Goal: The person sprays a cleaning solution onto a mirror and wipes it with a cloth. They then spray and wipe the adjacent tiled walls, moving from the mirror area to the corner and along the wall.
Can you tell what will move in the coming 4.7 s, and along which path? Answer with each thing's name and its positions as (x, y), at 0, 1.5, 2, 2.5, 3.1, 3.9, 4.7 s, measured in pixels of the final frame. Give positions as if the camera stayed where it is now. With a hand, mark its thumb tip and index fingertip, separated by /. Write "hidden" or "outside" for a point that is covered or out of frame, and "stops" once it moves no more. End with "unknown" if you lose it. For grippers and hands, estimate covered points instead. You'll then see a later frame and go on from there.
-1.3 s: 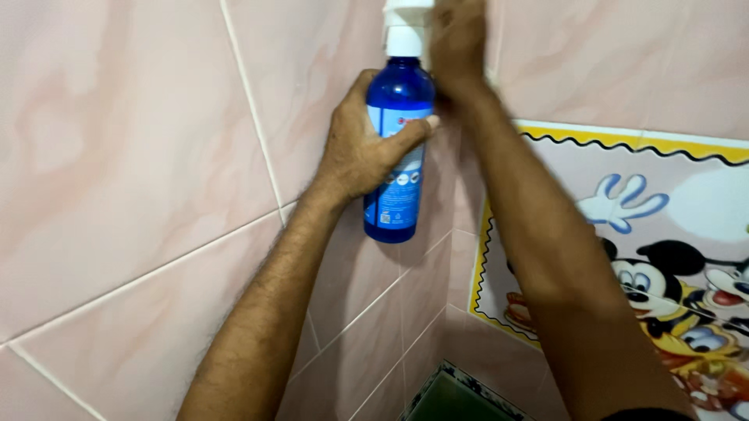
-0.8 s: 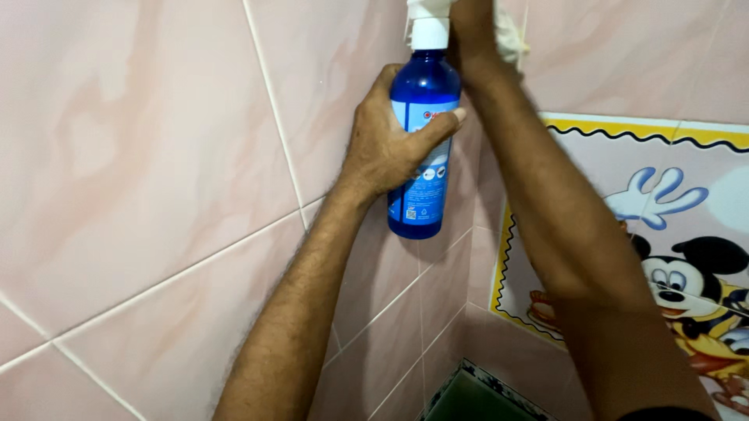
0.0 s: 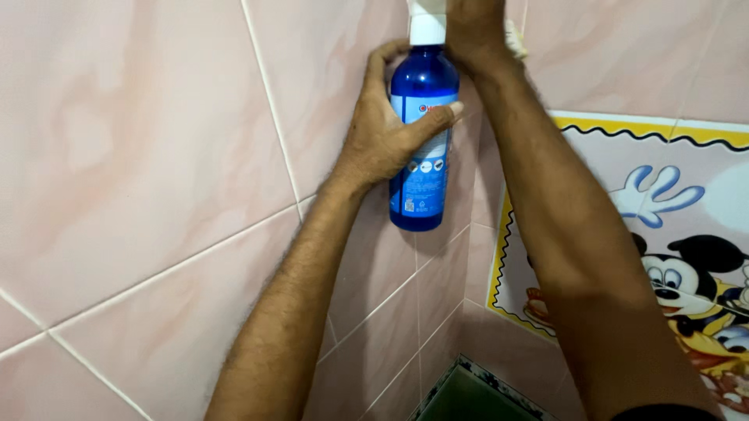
blue spray bottle with white nozzle: (424, 111) (427, 142) (429, 149) (421, 184) (437, 168) (439, 172) (448, 202)
off-white cleaning cloth: (513, 37) (498, 112) (491, 116) (477, 105) (474, 60) (475, 22) (493, 135)
left hand: (456, 112)/(407, 41) (452, 139)/(427, 67) (453, 146)/(429, 77) (442, 192)/(417, 119) (460, 162)/(430, 102) (462, 172)/(433, 103) (472, 202)/(438, 132)
right hand: outside/(470, 4) (441, 72)/(442, 66) (451, 80)/(446, 74) (461, 102)/(455, 72) (463, 54)/(457, 26) outside (497, 107)/(493, 99)

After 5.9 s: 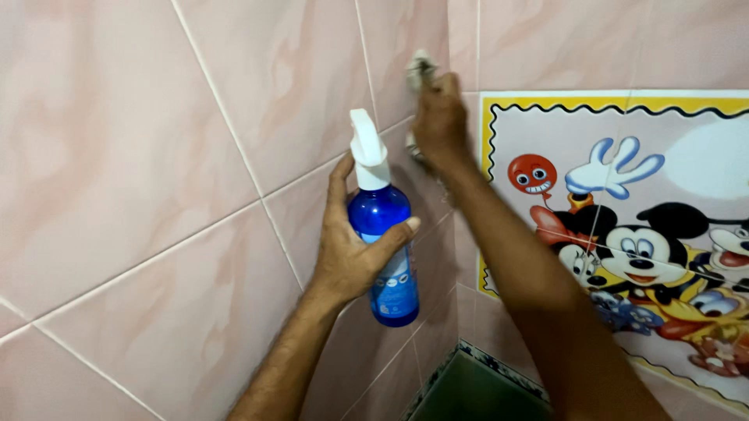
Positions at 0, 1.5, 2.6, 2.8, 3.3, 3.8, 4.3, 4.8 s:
blue spray bottle with white nozzle: (383, 222) (391, 243) (397, 284) (400, 288) (440, 289) (478, 284) (487, 262) (418, 284)
off-white cleaning cloth: (419, 111) (410, 135) (457, 148) (435, 161) (505, 251) (562, 300) (529, 307) (443, 231)
left hand: (412, 228)/(355, 151) (410, 224)/(389, 175) (418, 256)/(395, 216) (420, 261)/(395, 222) (465, 263)/(437, 223) (505, 258)/(476, 225) (510, 243)/(484, 209) (439, 262)/(414, 228)
right hand: (423, 94)/(419, 91) (418, 136)/(406, 114) (461, 113)/(460, 107) (438, 136)/(436, 136) (515, 237)/(519, 219) (576, 298)/(575, 288) (537, 298)/(535, 285) (441, 217)/(445, 207)

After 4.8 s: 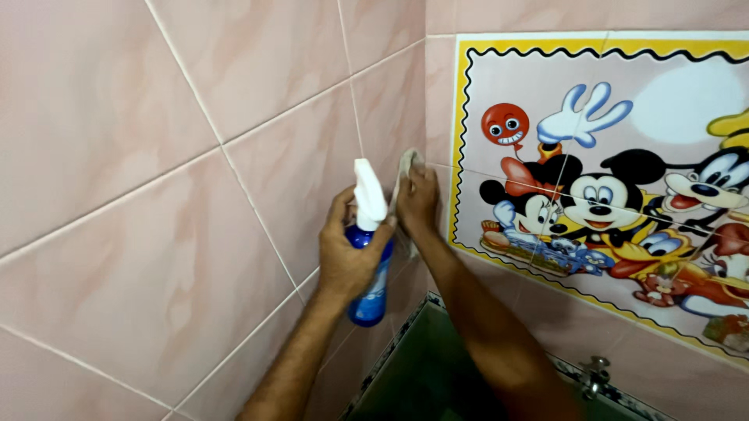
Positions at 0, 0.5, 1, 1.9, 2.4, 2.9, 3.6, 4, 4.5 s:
blue spray bottle with white nozzle: (370, 246) (343, 230) (332, 225) (347, 209) (361, 189) (359, 189) (353, 192) (364, 192) (373, 177)
off-white cleaning cloth: (406, 189) (381, 91) (380, 190) (379, 150) (392, 72) (400, 92) (415, 112) (423, 185) (417, 76)
left hand: (391, 222)/(366, 186) (362, 207)/(340, 172) (348, 201)/(327, 168) (368, 193)/(354, 151) (384, 167)/(366, 128) (377, 168)/(364, 130) (374, 174)/(361, 134) (386, 175)/(372, 137) (392, 163)/(373, 125)
right hand: (404, 176)/(408, 165) (385, 88)/(379, 69) (380, 182)/(376, 167) (374, 157)/(373, 143) (397, 68)/(392, 57) (401, 73)/(399, 64) (418, 82)/(418, 73) (425, 163)/(424, 152) (419, 56)/(419, 44)

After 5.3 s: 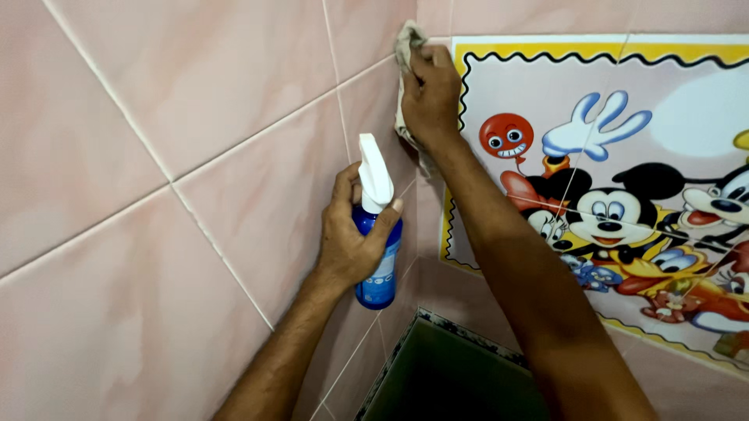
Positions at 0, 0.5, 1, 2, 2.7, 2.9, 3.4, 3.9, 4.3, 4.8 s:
blue spray bottle with white nozzle: (377, 225) (378, 227) (379, 226) (379, 226) (376, 221) (369, 223) (362, 222) (361, 221) (368, 223) (378, 227)
off-white cleaning cloth: (410, 96) (412, 210) (406, 96) (399, 133) (388, 99) (375, 99) (395, 111) (413, 109) (383, 109) (421, 122)
left hand: (397, 205)/(372, 165) (399, 209)/(373, 168) (400, 208)/(374, 167) (399, 205)/(372, 162) (396, 203)/(369, 158) (391, 206)/(360, 160) (383, 201)/(353, 156) (384, 200)/(350, 155) (388, 201)/(356, 159) (399, 204)/(372, 164)
right hand: (410, 81)/(408, 66) (412, 202)/(410, 192) (406, 87)/(403, 69) (404, 135)/(401, 127) (392, 109)/(387, 97) (385, 107)/(382, 96) (399, 85)/(397, 75) (417, 73)/(415, 62) (387, 125)/(385, 114) (422, 92)/(424, 80)

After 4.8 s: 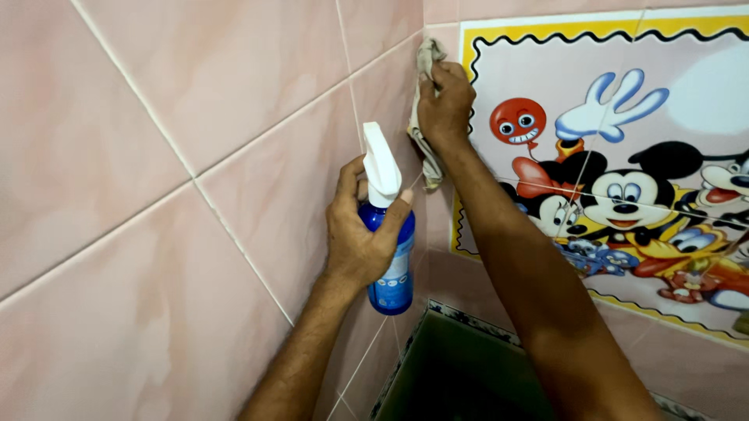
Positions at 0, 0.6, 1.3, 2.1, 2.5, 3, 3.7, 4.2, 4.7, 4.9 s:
blue spray bottle with white nozzle: (386, 220) (387, 237) (382, 271) (383, 282) (383, 289) (385, 293) (378, 303) (380, 282) (374, 298) (376, 294)
off-white cleaning cloth: (425, 111) (434, 152) (407, 189) (400, 204) (415, 198) (406, 222) (377, 228) (359, 128) (391, 227) (393, 206)
left hand: (406, 196)/(377, 157) (406, 217)/(378, 175) (400, 256)/(371, 210) (400, 268)/(369, 222) (398, 269)/(366, 227) (401, 276)/(370, 231) (395, 285)/(362, 241) (399, 264)/(365, 218) (391, 277)/(356, 232) (394, 275)/(360, 228)
right hand: (425, 81)/(427, 68) (430, 125)/(430, 116) (408, 170)/(404, 164) (399, 188)/(395, 186) (413, 179)/(412, 178) (403, 206)/(400, 200) (381, 240)/(376, 229) (366, 132)/(357, 114) (392, 227)/(385, 213) (397, 204)/(390, 190)

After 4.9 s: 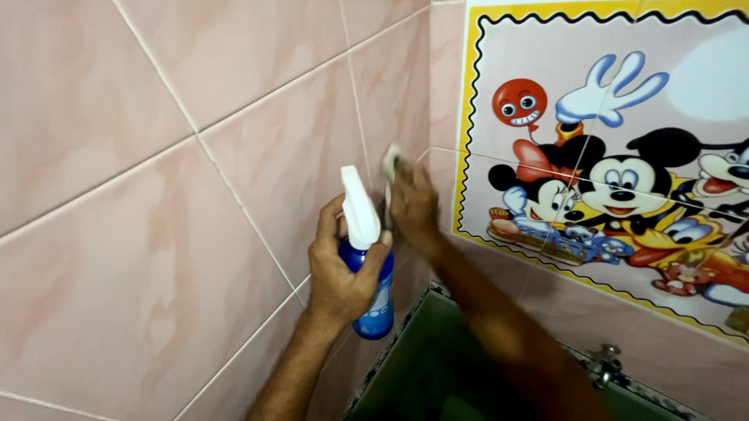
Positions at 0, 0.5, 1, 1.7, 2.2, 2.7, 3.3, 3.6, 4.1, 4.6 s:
blue spray bottle with white nozzle: (366, 256) (372, 241) (369, 278) outside outside outside (288, 303) (260, 310) (254, 252) (441, 155)
off-white cleaning cloth: (392, 181) (418, 93) (419, 196) (441, 345) outside outside outside outside (477, 360) (551, 356)
left hand: (385, 239)/(355, 194) (394, 224)/(362, 174) (390, 260)/(357, 212) outside/(369, 377) outside outside (358, 230)/(218, 128) (325, 213)/(155, 80) (321, 113)/outside (627, 18)/outside
right hand: (395, 179)/(390, 165) (420, 60)/(418, 51) (420, 164)/(419, 165) (447, 324)/(438, 310) outside outside outside outside/(559, 376) (483, 336)/(474, 276) (567, 331)/(575, 273)

